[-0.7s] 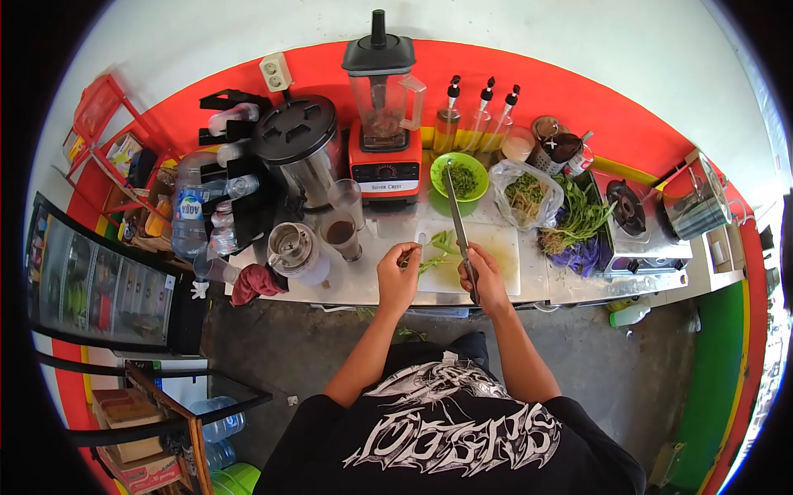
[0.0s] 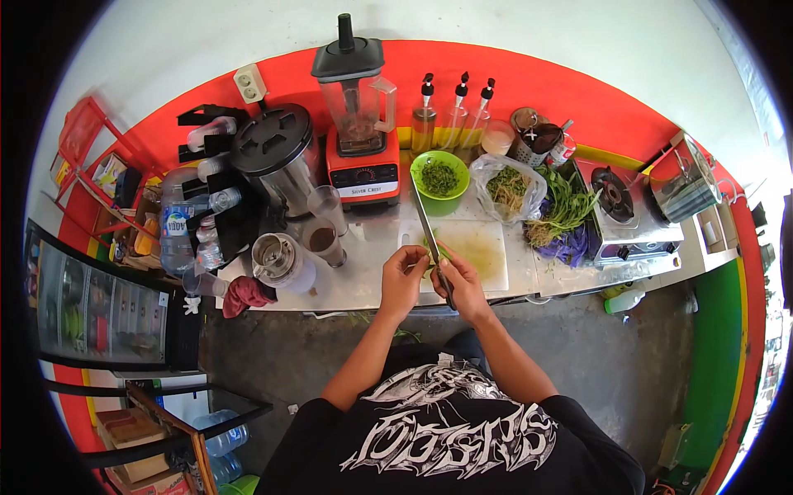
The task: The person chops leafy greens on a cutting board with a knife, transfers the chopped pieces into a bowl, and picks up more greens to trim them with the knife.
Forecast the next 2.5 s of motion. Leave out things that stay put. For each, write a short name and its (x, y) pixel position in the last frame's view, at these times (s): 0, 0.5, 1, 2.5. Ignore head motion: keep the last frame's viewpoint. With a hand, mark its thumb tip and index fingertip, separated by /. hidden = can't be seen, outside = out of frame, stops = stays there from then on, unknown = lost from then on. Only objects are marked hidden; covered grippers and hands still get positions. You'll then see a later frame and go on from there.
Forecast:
left hand: (426, 254)/(426, 251) (420, 253)/(421, 254) (409, 250)/(411, 250) (411, 245)/(412, 247)
right hand: (442, 258)/(433, 238) (435, 260)/(423, 246) (447, 240)/(439, 249) (444, 237)/(437, 241)

